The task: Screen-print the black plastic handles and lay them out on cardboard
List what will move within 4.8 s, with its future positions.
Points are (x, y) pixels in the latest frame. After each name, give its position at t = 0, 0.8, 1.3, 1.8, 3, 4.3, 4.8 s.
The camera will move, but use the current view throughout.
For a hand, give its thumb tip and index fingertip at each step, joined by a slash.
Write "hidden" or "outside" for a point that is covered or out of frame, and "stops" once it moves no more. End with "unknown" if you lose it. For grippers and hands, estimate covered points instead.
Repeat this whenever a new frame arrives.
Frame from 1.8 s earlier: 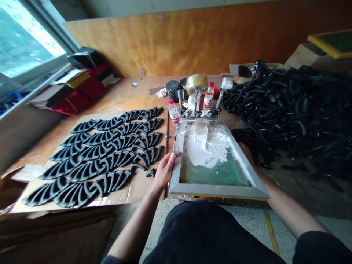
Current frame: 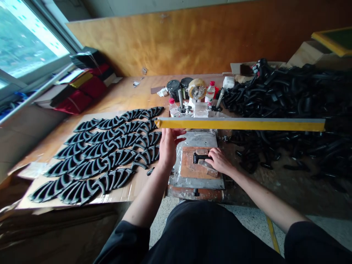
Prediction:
aluminium screen-printing frame: (240, 125) (231, 123) (236, 121) (210, 160) (208, 161) (236, 122) (236, 122)
small ink squeegee: (201, 110) (201, 110) (201, 110) (201, 110) (199, 137) (201, 109) (201, 109)
black plastic handle: (201, 158) (147, 176) (148, 177) stops
black plastic handle: hidden (235, 148) (198, 158) hidden hidden hidden hidden
black plastic handle: hidden hidden hidden hidden hidden (250, 149) (198, 158)
left hand: (167, 126)/(179, 126) (154, 176)/(153, 185) (169, 126)/(175, 127) (178, 159)/(180, 155) (180, 161)/(179, 154) unknown
right hand: (208, 156)/(211, 157) (235, 152)/(234, 151) (197, 160)/(194, 154) (236, 139)/(233, 138) (200, 141)/(197, 130) (255, 153)/(249, 150) (199, 160)/(196, 158)

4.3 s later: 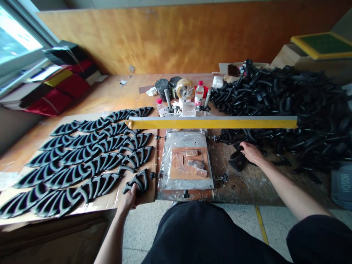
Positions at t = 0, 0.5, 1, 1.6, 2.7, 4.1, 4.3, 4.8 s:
aluminium screen-printing frame: (212, 123) (212, 123) (200, 158) (195, 159) (226, 115) (231, 119) stops
small ink squeegee: (189, 109) (189, 109) (189, 109) (190, 161) (183, 107) stops
black plastic handle: (239, 147) (188, 159) hidden hidden (192, 158) hidden hidden (113, 195)
black plastic handle: hidden hidden hidden hidden hidden (232, 151) (211, 151) (189, 158)
right hand: (243, 151)/(237, 148) (189, 161)/(186, 159) (217, 146)/(213, 147) (194, 160)/(190, 163) (207, 143)/(209, 144) (233, 151)/(233, 148) (211, 153)/(214, 149) (190, 162)/(189, 154)

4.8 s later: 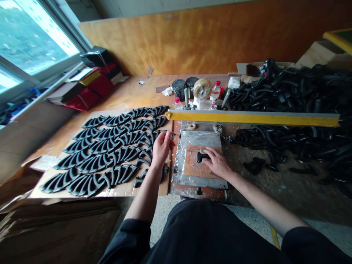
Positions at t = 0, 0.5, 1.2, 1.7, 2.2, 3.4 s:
aluminium screen-printing frame: (252, 118) (219, 156) (210, 158) (211, 159) (255, 118) (201, 117)
small ink squeegee: (205, 105) (205, 105) (211, 161) (204, 142) (205, 106) (205, 106)
black plastic handle: (203, 156) hidden hidden hidden (207, 158) (139, 182)
left hand: (170, 132)/(173, 136) (179, 147)/(185, 148) (186, 162)/(184, 157) (186, 161)/(184, 155) (172, 119)/(183, 119) (139, 179)/(145, 187)
right hand: (204, 160)/(204, 153) (237, 141)/(232, 141) (214, 160)/(208, 164) (205, 149)/(199, 141) (227, 140)/(229, 141) (153, 174)/(159, 172)

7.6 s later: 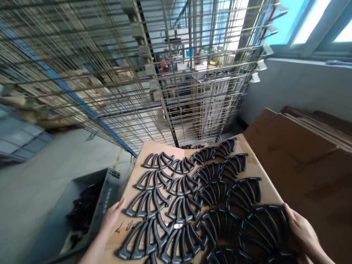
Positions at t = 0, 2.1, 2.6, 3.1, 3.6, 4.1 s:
cardboard sheet with rows of handles: (198, 209) (179, 181) stops
hinged wire rack shelf: (203, 66) (174, 159) (181, 177) stops
left hand: (126, 199)/(127, 203) (151, 174)/(151, 169) (172, 227)/(173, 231) (174, 229)/(176, 231) (176, 225)/(178, 229) (179, 213)/(178, 213)
right hand: (284, 205)/(281, 211) (190, 228)/(190, 226) unknown

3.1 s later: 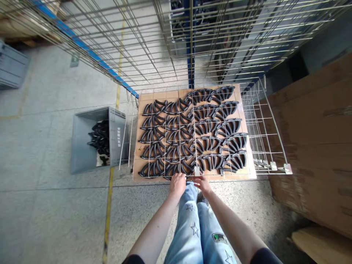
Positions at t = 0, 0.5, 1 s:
left hand: (185, 178)/(186, 178) (187, 176)/(188, 177) (190, 164)/(189, 163)

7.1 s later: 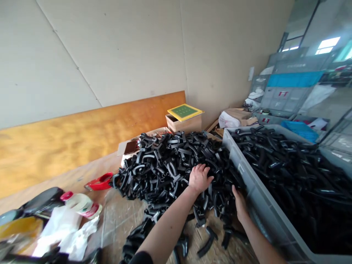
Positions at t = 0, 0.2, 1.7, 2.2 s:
bunch of black plastic handles: (212, 183) (217, 184) (179, 196) (178, 191)
left hand: (212, 179)/(209, 170) (217, 176)/(211, 166) (159, 187)/(157, 180) (168, 177)/(162, 177)
right hand: (234, 187)/(230, 186) (233, 184)/(229, 182) (195, 176)/(199, 173) (186, 173)/(194, 168)

